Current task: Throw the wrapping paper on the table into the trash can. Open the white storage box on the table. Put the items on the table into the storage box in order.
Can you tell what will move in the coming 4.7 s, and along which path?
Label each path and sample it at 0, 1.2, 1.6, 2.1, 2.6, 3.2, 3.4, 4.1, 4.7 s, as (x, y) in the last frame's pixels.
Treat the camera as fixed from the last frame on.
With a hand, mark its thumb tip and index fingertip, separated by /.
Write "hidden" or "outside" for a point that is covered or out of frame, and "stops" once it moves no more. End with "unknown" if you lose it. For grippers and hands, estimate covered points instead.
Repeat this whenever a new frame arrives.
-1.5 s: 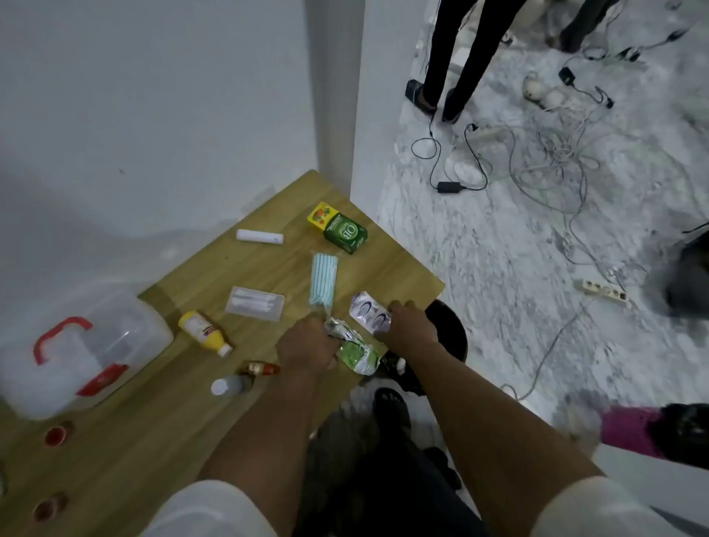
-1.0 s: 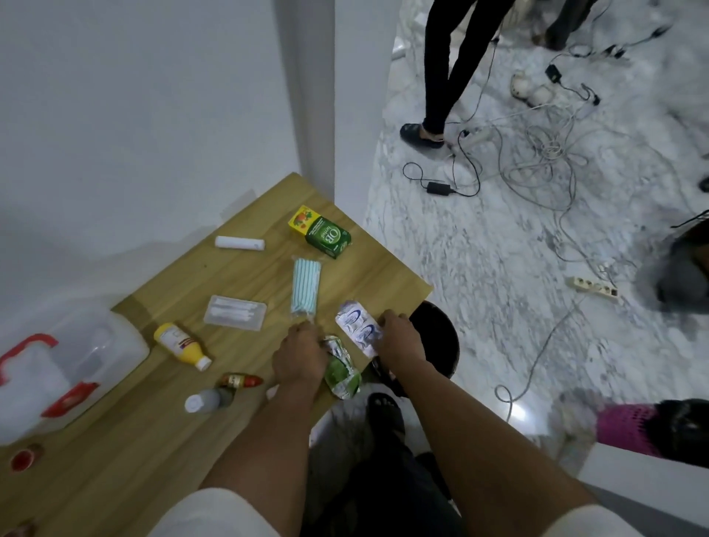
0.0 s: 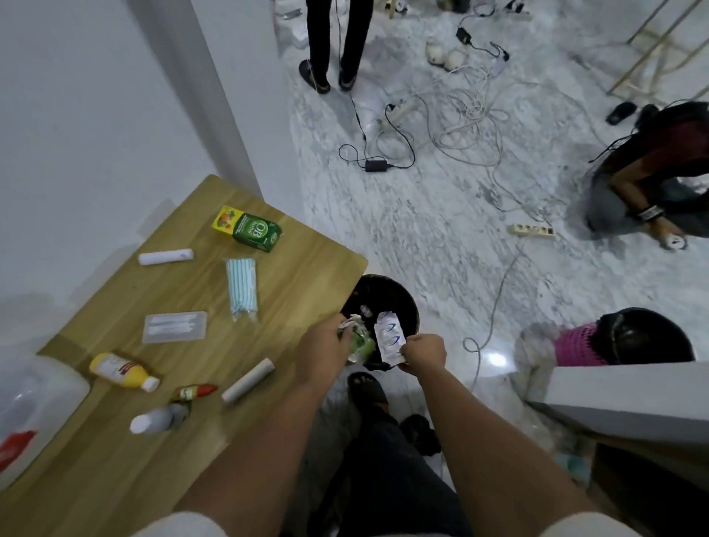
white and silver wrapper: (390, 338) (359, 342) stops
green and silver wrapper: (358, 340) hidden hidden hidden hidden hidden hidden hidden (363, 372)
white storage box with red handle: (31, 415) (31, 415) (10, 413) (46, 483) (88, 515) outside outside (93, 513) (92, 514)
green and yellow carton: (247, 228) (247, 228) (247, 228) (247, 228) (247, 228) (247, 228) (247, 228) (247, 228) (230, 237)
left hand: (349, 327)/(345, 323) (105, 321)/(94, 306) outside outside outside outside outside outside outside
right hand: (402, 351)/(406, 348) (175, 321)/(191, 294) outside (29, 512)/(37, 453) outside/(89, 500) outside outside outside (224, 271)/(229, 251)

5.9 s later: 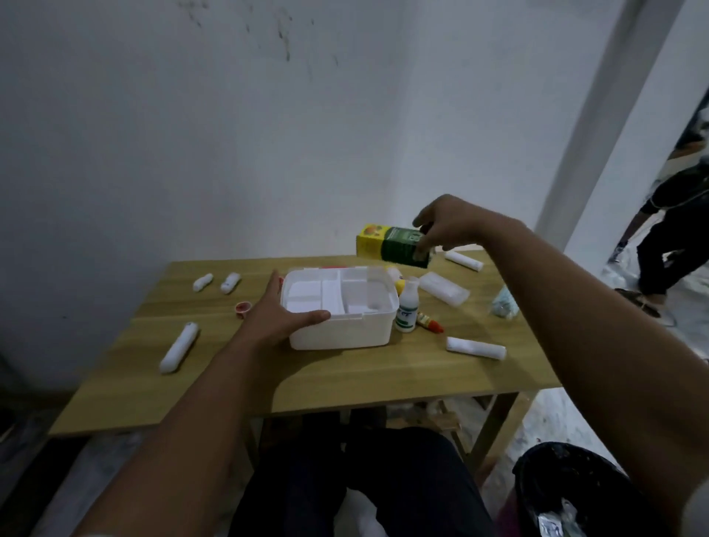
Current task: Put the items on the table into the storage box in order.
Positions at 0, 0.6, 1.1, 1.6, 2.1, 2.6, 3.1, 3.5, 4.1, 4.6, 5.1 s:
green and yellow carton: (394, 245) (356, 298) (345, 302) stops
clear flat plastic case: (443, 289) (443, 289) (443, 289) (443, 289) (439, 282) (368, 273) (356, 284) (346, 292) hidden hidden hidden
pack of light blue masks: (504, 303) (504, 303) (504, 303) (504, 303) (504, 303) (504, 303) (504, 303) (504, 303) (507, 298) (439, 237) (359, 300)
left hand: (327, 311)/(277, 268) (328, 319)/(299, 272) (320, 315)/(292, 262) (325, 314)/(300, 268) stops
right hand: (418, 254)/(416, 228) (366, 305)/(368, 289) (349, 308)/(340, 301) (410, 232)/(402, 228) (454, 297)/(459, 287) (391, 280)/(393, 258) (344, 307)/(343, 296) (348, 291)/(351, 264) (497, 296)/(516, 295) (465, 256)/(462, 238) (382, 303)/(369, 287)

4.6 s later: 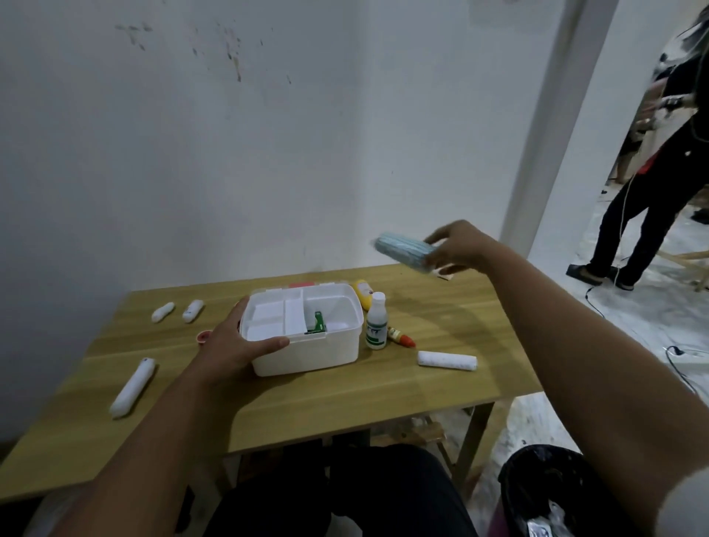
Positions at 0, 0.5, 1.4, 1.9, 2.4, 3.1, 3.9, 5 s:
pack of light blue masks: (404, 251) (326, 321) hidden hidden hidden hidden hidden hidden
white bottle with green label: (377, 321) (377, 321) (377, 321) (377, 321) (368, 327) (323, 313) (330, 306) (330, 306)
yellow bottle with white cap: (363, 295) (363, 295) (363, 295) (363, 295) (363, 295) (363, 296) (363, 296) (337, 284)
right hand: (430, 269)/(426, 251) (349, 323)/(336, 307) (315, 330)/(315, 330) (342, 276)/(340, 273) (377, 309)/(375, 296) (338, 294)/(333, 284) (377, 311)/(388, 309) (345, 254)/(345, 241)

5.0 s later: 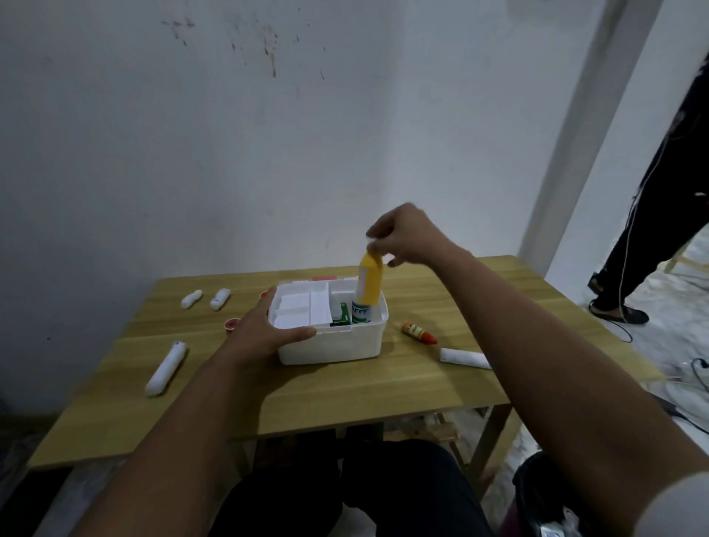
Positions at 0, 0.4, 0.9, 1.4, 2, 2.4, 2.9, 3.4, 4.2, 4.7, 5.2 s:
yellow bottle with white cap: (369, 277) (369, 308) (386, 303) stops
small bottle with red cap: (419, 333) (419, 333) (419, 333) (419, 333) (419, 333) (417, 329) (365, 299) hidden hidden hidden hidden
long white bandage roll: (465, 358) (465, 358) (465, 358) (465, 358) (465, 358) (465, 358) (465, 358) (468, 349) (471, 341) (460, 303) (438, 257)
left hand: (314, 326)/(291, 284) (316, 326)/(287, 282) (321, 324)/(299, 281) (328, 326)/(306, 283) (328, 325)/(309, 288) (333, 332)/(308, 288) (327, 326)/(301, 282) (328, 324)/(303, 278) (332, 325)/(312, 283) (347, 312)/(329, 269) (348, 310)/(331, 265)
right hand: (373, 249)/(373, 236) (369, 300)/(363, 286) (418, 278)/(416, 275) (452, 369)/(453, 349) (439, 333)/(440, 321) (417, 331)/(419, 324) (367, 294)/(361, 286) (362, 315)/(355, 303) (447, 334)/(448, 321) (442, 308)/(465, 317) (434, 270)/(445, 271)

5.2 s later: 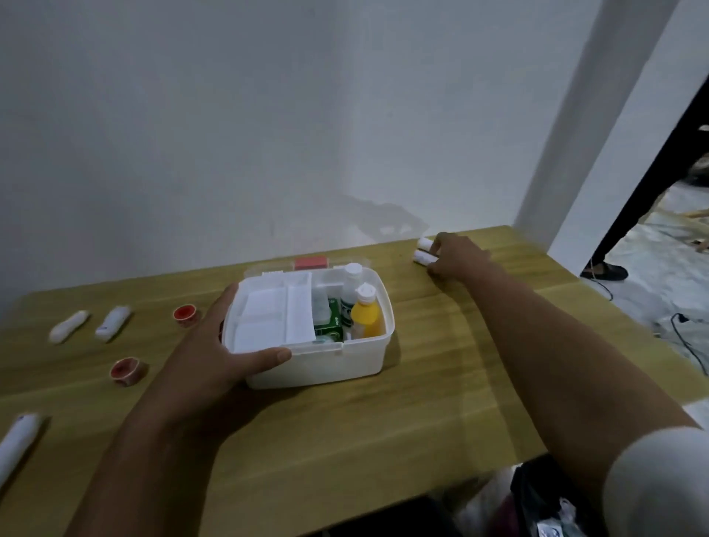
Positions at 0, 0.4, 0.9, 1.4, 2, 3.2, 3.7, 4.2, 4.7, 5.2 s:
long white bandage roll: (430, 260) (432, 282) (379, 301) (361, 313) (363, 322) (361, 331) (358, 327) (351, 314) stops
long white bandage roll: (431, 246) (433, 270) (387, 278) (379, 294) (381, 313) hidden hidden (384, 345) (386, 322) (368, 339)
left hand: (290, 351)/(259, 278) (293, 356)/(264, 283) (292, 379)/(256, 308) (288, 387)/(253, 312) (289, 387)/(251, 310) (289, 385)/(252, 309) (288, 388)/(254, 311) (285, 390)/(254, 317) (271, 388)/(248, 307) (272, 387)/(247, 309)
right hand: (417, 257)/(430, 255) (421, 273)/(446, 272) (369, 286)/(395, 279) (353, 311)/(381, 287) (354, 334)/(385, 306) (363, 338)/(353, 328) (360, 346)/(367, 337) (371, 322)/(391, 281) (369, 328)/(382, 309) (362, 348)/(368, 345)

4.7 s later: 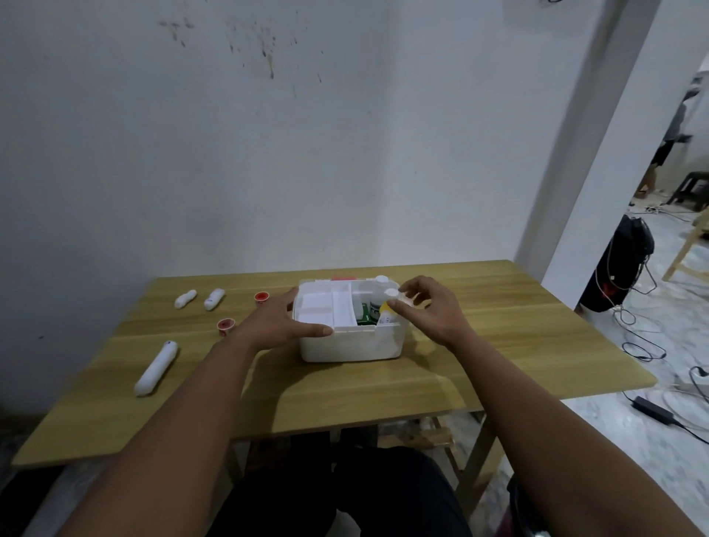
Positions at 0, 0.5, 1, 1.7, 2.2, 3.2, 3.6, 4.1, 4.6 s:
long white bandage roll: (403, 302) (390, 316) (384, 300) stops
small white gauze roll: (214, 299) (214, 299) (214, 299) (214, 294) (215, 295) (318, 280) stops
red and white tape roll: (226, 327) (226, 327) (226, 327) (226, 327) (226, 327) (227, 327) (228, 327) (249, 306) hidden
left hand: (330, 329)/(315, 285) (330, 329)/(314, 287) (278, 282)/(261, 285) (225, 288)/(209, 306) (218, 295)/(209, 300) (311, 269)/(313, 265) (236, 319)/(223, 307) (251, 304)/(241, 301) (267, 296)/(262, 303)
right hand: (392, 302)/(401, 292) (386, 316)/(390, 316) (371, 337)/(395, 276) (365, 318)/(383, 266) (363, 315)/(381, 265) (362, 315)/(377, 269) stops

